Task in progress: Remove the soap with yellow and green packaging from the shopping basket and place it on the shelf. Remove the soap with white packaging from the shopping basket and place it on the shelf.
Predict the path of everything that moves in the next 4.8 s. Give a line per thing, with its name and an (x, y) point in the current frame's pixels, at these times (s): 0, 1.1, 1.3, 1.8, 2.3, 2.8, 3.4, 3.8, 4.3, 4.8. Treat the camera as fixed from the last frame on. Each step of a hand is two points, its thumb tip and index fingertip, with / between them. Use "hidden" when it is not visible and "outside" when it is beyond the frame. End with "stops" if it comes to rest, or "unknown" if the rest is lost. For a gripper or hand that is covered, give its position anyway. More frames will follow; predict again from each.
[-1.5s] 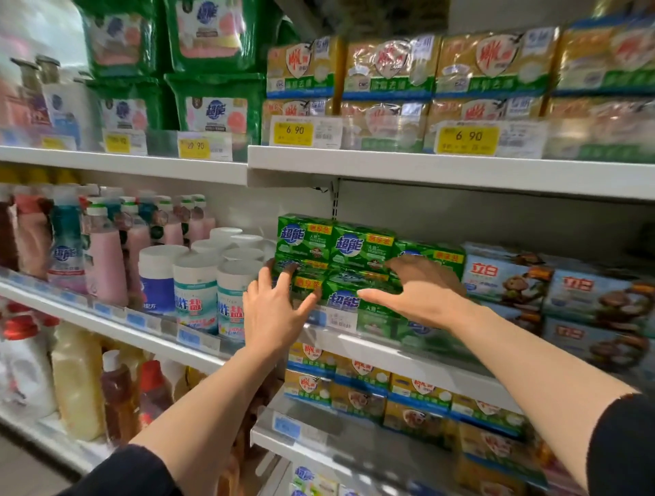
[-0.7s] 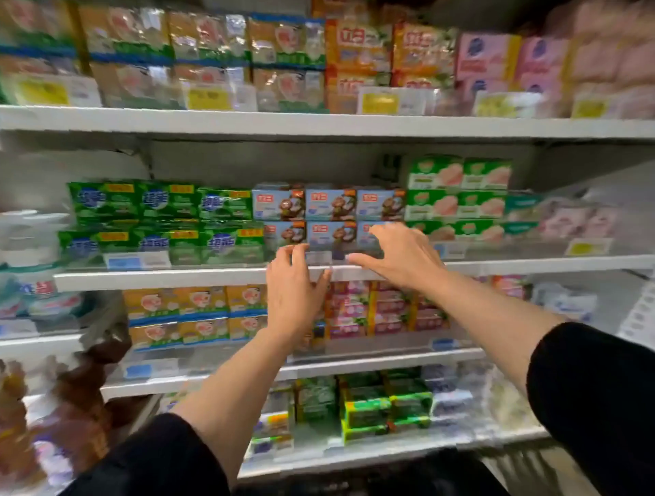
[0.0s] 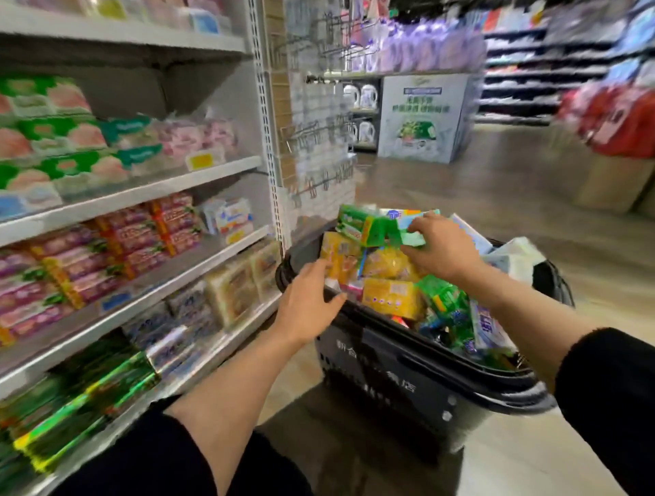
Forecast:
white soap bar with blue logo: hidden (455, 287) (444, 287) (438, 280) (349, 248) (89, 320) (115, 365) (110, 369) (127, 367) (125, 368)
white soap bar with blue logo: (491, 329) (491, 329) (491, 329) (492, 316) (423, 231) (173, 294) (177, 315) (156, 322) (164, 330) (161, 330)
left hand: (345, 296)/(332, 271) (449, 290)/(434, 266) (437, 291)/(420, 268) (429, 285)/(410, 260) (341, 261)/(322, 237) (89, 330)/(62, 319) (107, 376)/(84, 356) (105, 378)/(74, 370) (120, 378)/(95, 367) (124, 375)/(93, 366)
right hand: (402, 249)/(411, 234) (474, 287)/(472, 265) (507, 264)/(504, 257) (479, 310)/(492, 289) (433, 238)/(449, 223) (184, 285)/(201, 273) (184, 314)/(203, 297) (166, 325)/(173, 311) (173, 324)/(171, 319) (171, 319)/(184, 312)

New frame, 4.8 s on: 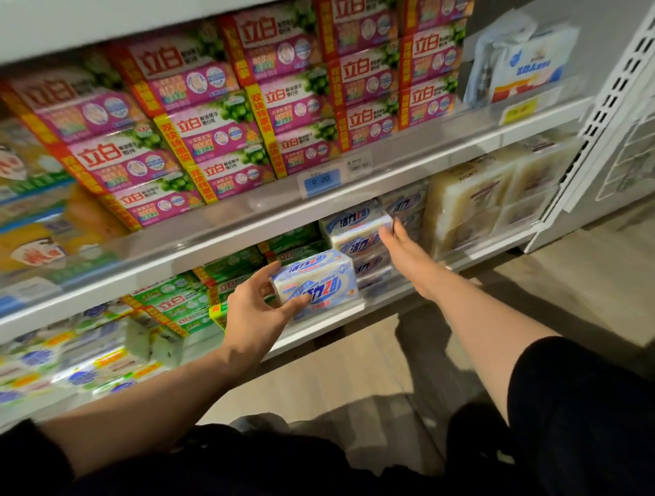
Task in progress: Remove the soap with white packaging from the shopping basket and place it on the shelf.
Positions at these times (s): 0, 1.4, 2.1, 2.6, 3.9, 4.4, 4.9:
white soap bar with blue logo: (315, 282) (426, 239) (420, 235) (421, 239) (414, 250) (426, 260) hidden
left hand: (314, 296)/(282, 261) (339, 280)/(350, 234) (331, 286)/(347, 238) (330, 286)/(347, 239) (337, 292)/(350, 241) (374, 278)/(391, 219) outside
right hand: (380, 227)/(393, 218) (421, 236)/(446, 246) (404, 242)/(428, 248) (390, 263)/(437, 236) (412, 249)/(442, 253) (462, 212)/(458, 232) unknown

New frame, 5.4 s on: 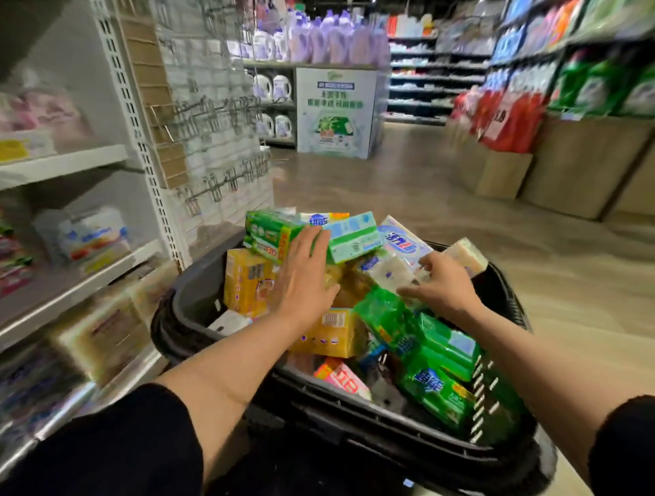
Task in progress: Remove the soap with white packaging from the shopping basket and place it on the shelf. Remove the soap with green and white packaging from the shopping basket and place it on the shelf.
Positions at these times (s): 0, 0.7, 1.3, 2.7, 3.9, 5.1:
green and white soap pack: (351, 237) (353, 242) (282, 190) hidden hidden hidden
white soap pack with orange and green trim: (386, 271) (390, 260) (383, 214) hidden hidden hidden
left hand: (337, 278)/(324, 228) (345, 269)/(330, 226) (283, 231)/(242, 175) unknown
right hand: (396, 292)/(417, 270) (380, 258)/(398, 253) (403, 226)/(417, 217) unknown

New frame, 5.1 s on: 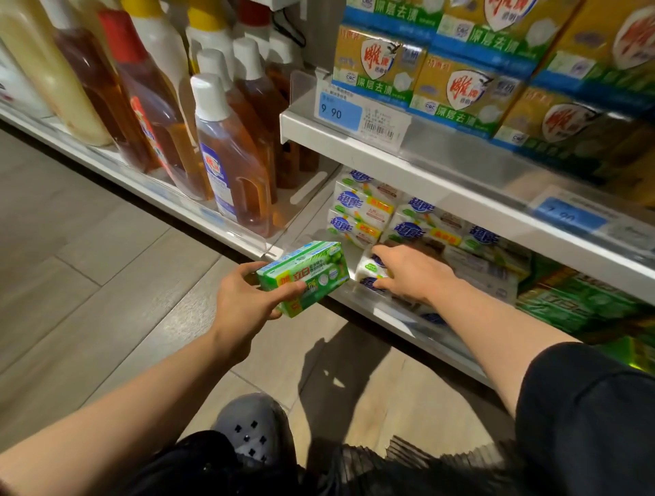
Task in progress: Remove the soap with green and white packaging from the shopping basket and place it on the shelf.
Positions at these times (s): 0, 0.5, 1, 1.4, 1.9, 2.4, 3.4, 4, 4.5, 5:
green and white soap pack: (304, 276) (343, 276) (602, 356) (582, 367) (567, 370) (545, 363) stops
white soap pack with orange and green trim: (377, 270) (404, 283) (390, 280) stops
left hand: (301, 282)/(272, 266) (325, 258)/(309, 263) (594, 323)/(551, 297) (583, 345)/(523, 326) (550, 377)/(552, 334) (540, 349)/(531, 320) (518, 361)/(540, 341) (599, 391)/(635, 381) unknown
right hand: (374, 283)/(374, 256) (417, 287)/(413, 273) outside outside (639, 419)/outside (632, 416)/outside (620, 420)/(651, 364) outside unknown

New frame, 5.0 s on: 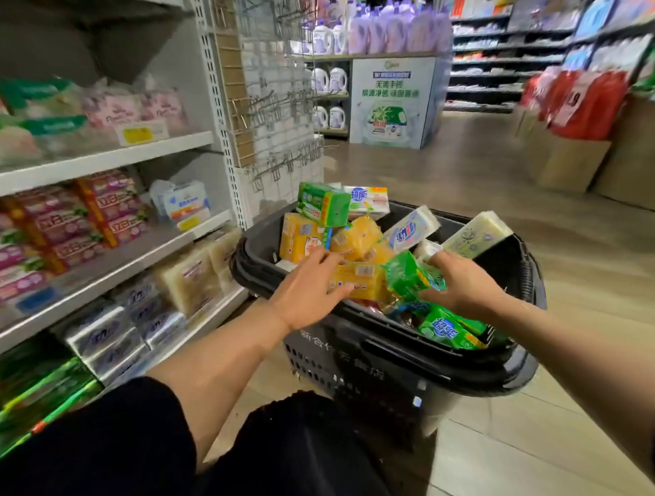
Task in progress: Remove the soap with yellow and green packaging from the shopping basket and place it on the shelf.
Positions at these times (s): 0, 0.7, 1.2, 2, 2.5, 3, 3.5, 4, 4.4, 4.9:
yellow soap pack: (358, 280) (369, 284) (374, 246) (62, 271) outside hidden hidden hidden hidden hidden
green soap pack with blue logo and yellow label: (410, 275) (407, 278) (425, 233) (179, 220) outside outside hidden hidden hidden hidden
left hand: (355, 284)/(346, 257) (357, 298)/(370, 267) (378, 273)/(364, 232) (82, 310)/(44, 243) outside unknown
right hand: (417, 294)/(427, 264) (419, 301)/(413, 262) (412, 256)/(445, 232) (162, 245)/(195, 206) outside outside unknown

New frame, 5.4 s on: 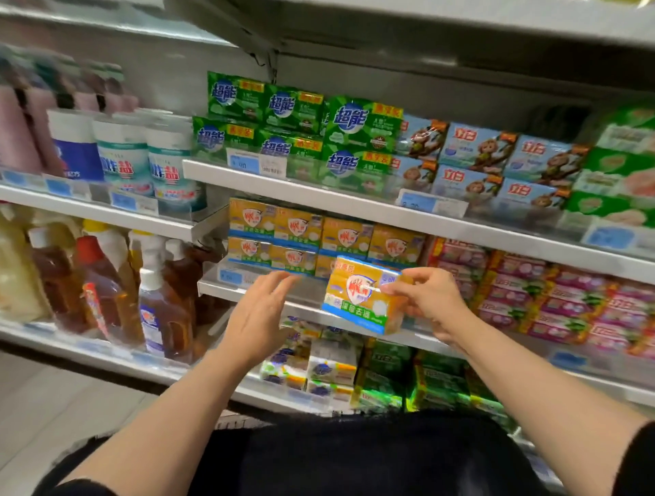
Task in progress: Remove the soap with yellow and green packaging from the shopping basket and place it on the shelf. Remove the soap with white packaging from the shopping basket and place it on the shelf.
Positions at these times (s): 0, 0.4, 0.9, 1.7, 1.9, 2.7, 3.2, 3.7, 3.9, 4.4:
yellow soap pack: (363, 294) (354, 266) (328, 272) (342, 283) (342, 283) hidden hidden hidden hidden hidden
left hand: (292, 337)/(296, 281) (302, 324)/(301, 270) (302, 319)/(295, 280) (407, 345)/(408, 300) (566, 413)/(558, 367) unknown
right hand: (378, 289)/(394, 278) (364, 273)/(384, 254) (337, 277)/(347, 256) (452, 328)/(456, 297) outside unknown

